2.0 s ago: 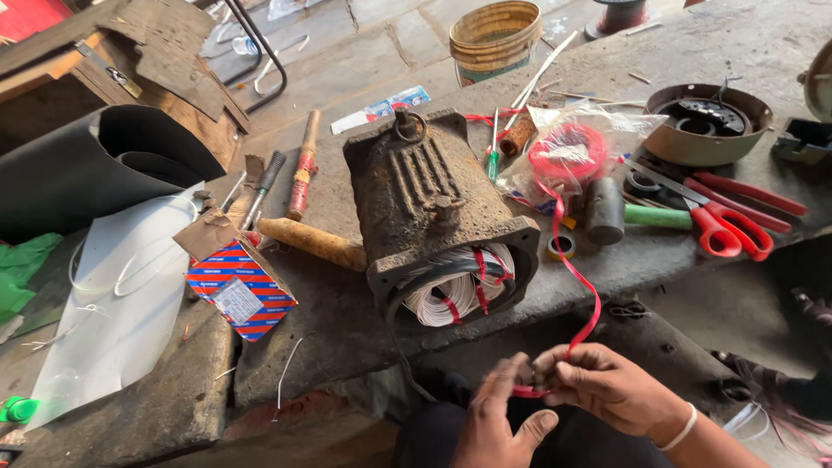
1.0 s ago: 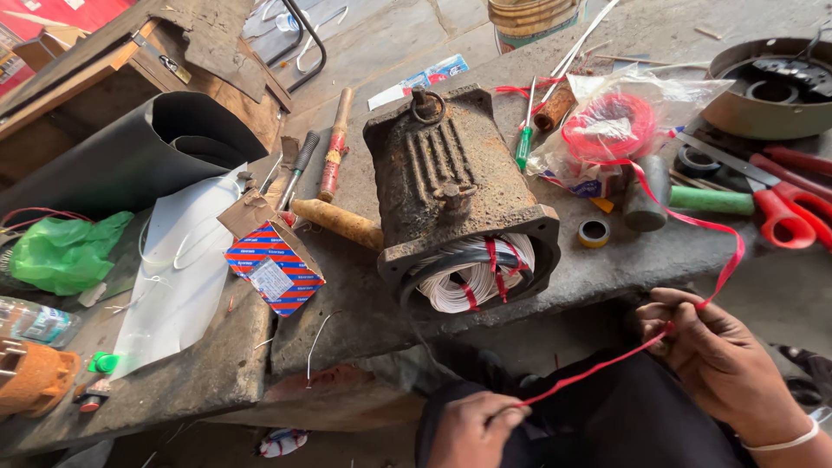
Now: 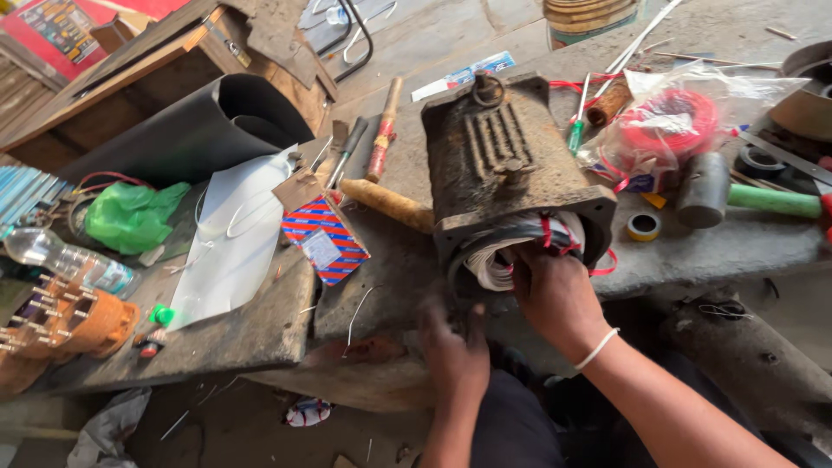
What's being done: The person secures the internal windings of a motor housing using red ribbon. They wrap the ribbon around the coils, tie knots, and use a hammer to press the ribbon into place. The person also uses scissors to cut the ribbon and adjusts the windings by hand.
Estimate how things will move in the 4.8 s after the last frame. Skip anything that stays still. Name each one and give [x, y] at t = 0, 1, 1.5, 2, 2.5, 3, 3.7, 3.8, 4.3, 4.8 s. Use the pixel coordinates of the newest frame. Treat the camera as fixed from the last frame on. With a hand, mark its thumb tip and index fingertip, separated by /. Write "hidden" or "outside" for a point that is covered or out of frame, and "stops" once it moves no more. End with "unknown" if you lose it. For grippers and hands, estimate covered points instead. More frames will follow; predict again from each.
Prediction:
red ribbon strand: [607, 266] [566, 294] [563, 290] [606, 264] [498, 318] [593, 269] [591, 270] [590, 271] [455, 304] [604, 258]
left hand: [466, 307]/[433, 287] [484, 276]/[470, 256] [482, 279]/[471, 257] [466, 283]/[467, 269] [490, 325]/[494, 333] [447, 296]/[440, 278] [444, 286]/[443, 280] [443, 289]/[441, 278] [455, 320]/[450, 312] [463, 291]/[442, 281]
right hand: [515, 266]/[508, 252] [508, 253]/[492, 241] [504, 252]/[488, 238] [508, 260]/[492, 244] [513, 324]/[504, 306] [487, 287]/[488, 280] [480, 281]/[476, 272] [477, 279]/[475, 271] [493, 274]/[489, 275] [505, 275]/[495, 262]

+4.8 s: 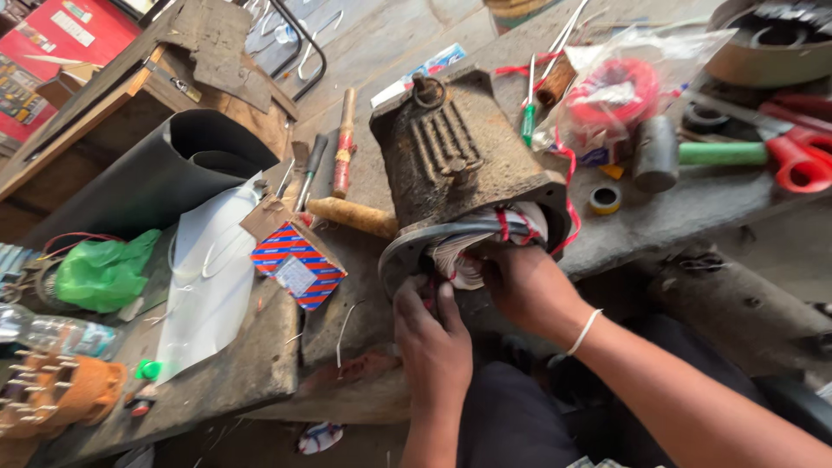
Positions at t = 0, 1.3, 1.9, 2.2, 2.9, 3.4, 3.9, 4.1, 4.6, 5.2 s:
red ribbon strand: [572, 234] [496, 299] [485, 299] [484, 296] [459, 288] [446, 301] [468, 318] [442, 311] [455, 301] [478, 316]
mallet with green handle: [676, 153] [692, 142] [538, 409] [525, 367] [546, 331] [532, 352] [594, 344] [523, 280] [535, 328] [549, 221]
left hand: [441, 291]/[420, 284] [459, 306]/[465, 306] [452, 303]/[450, 307] [450, 308]/[449, 311] [451, 311]/[451, 316] [442, 323]/[446, 328] [439, 331]/[442, 331] [441, 333]/[443, 334] [451, 323]/[458, 323] [461, 315]/[471, 315]
right hand: [481, 267]/[470, 256] [723, 170]/[736, 152] [555, 408]/[541, 373] [540, 367]/[522, 346] [562, 356]/[555, 326] [518, 359]/[515, 338] [508, 345]/[492, 317] [512, 313]/[511, 305] [555, 349]/[537, 298] [608, 278]/[603, 247]

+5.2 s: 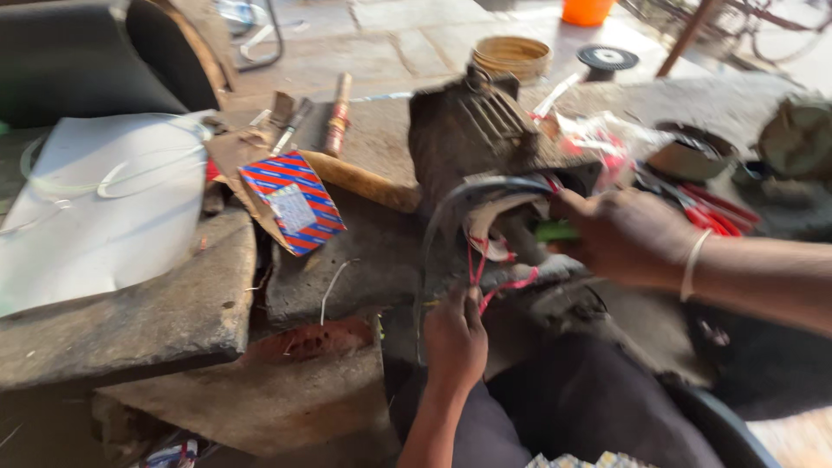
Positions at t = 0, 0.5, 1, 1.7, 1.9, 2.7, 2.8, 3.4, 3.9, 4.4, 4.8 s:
red ribbon strand: [486, 292] [486, 293] [488, 296] [488, 292] [484, 294] [469, 278] [462, 283] [476, 296] [470, 311] [461, 327] [426, 284]
mallet with green handle: [533, 234] [571, 313] [629, 360] [628, 300] [540, 272] [533, 340] [505, 290] [523, 359] [609, 286] [666, 212] [666, 212]
left hand: [472, 288]/[476, 293] [473, 288]/[478, 291] [473, 287]/[477, 292] [472, 290]/[475, 289] [470, 291]/[473, 290] [460, 300]/[467, 306] [459, 301]/[466, 305] [458, 299]/[460, 302] [446, 310]/[450, 314] [434, 312]/[435, 307] [424, 315]/[422, 302]
right hand: [586, 282]/[581, 259] [600, 308]/[566, 269] [612, 322]/[589, 301] [603, 300]/[575, 278] [577, 275]/[572, 243] [535, 329]/[534, 301] [539, 327]/[543, 309] [543, 343]/[543, 311] [619, 302]/[620, 289] [551, 276]/[549, 280] [449, 276]/[435, 277]

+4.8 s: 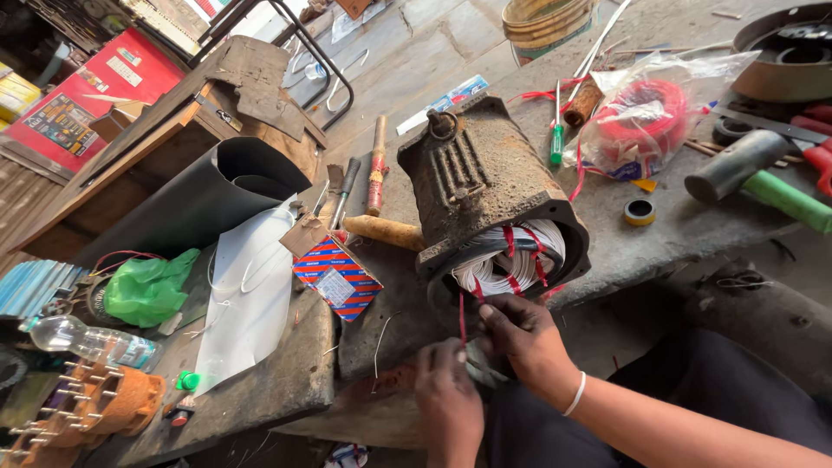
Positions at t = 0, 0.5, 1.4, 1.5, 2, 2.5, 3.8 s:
red ribbon strand: [463, 322] [510, 303] [521, 305] [522, 305] [524, 305] [524, 310] [481, 313]
left hand: [463, 355]/[463, 340] [492, 333]/[494, 307] [479, 339]/[485, 317] [483, 337]/[487, 316] [484, 307]/[485, 303] [475, 319]/[504, 305] [465, 346]/[467, 337]
right hand: [484, 310]/[475, 311] [481, 321]/[471, 316] [483, 312]/[477, 326] [484, 315]/[476, 323] [485, 322]/[480, 320] [483, 317]/[486, 339] [488, 323]/[480, 324]

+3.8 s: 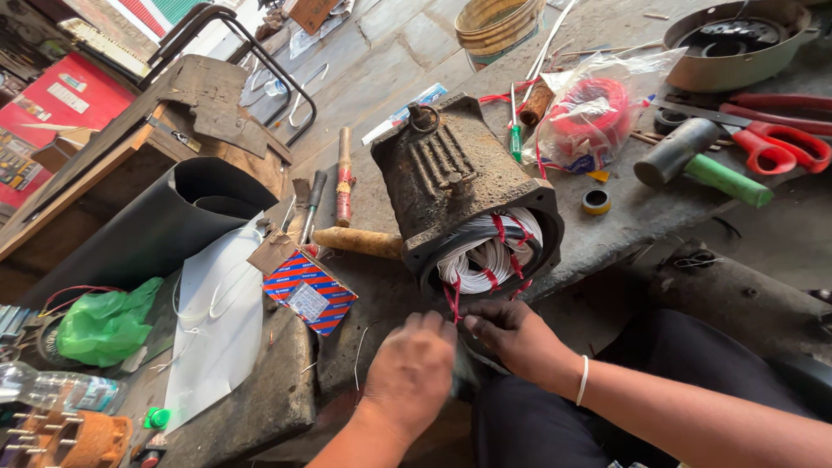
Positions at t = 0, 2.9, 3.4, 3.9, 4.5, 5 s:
red ribbon strand: [456, 312] hidden hidden hidden [499, 318] [480, 294]

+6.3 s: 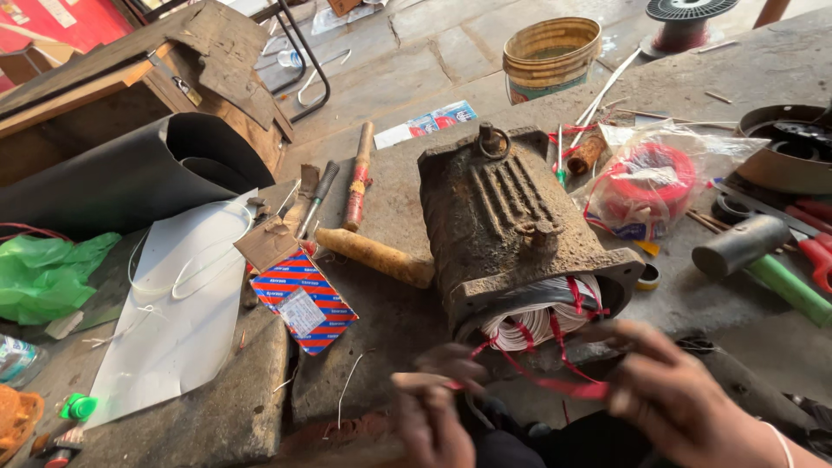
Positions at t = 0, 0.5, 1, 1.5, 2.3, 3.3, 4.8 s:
red ribbon strand: [546, 382] [516, 352] [562, 383] [567, 356] [536, 401] [526, 405] [568, 383]
red-handled scissors: [809, 244] [809, 244] [809, 244] [815, 234] [655, 372] [620, 357] outside
left hand: [431, 389]/[446, 385] [466, 412]/[475, 405] [498, 353]/[469, 336] [523, 310]/[504, 306] [490, 356]/[494, 368] [484, 357]/[461, 342] [542, 415]/[517, 380]
right hand: [605, 389]/[614, 386] [583, 351]/[571, 363] [682, 451]/[649, 424] outside [707, 378]/[678, 355] [668, 367]/[643, 353] outside

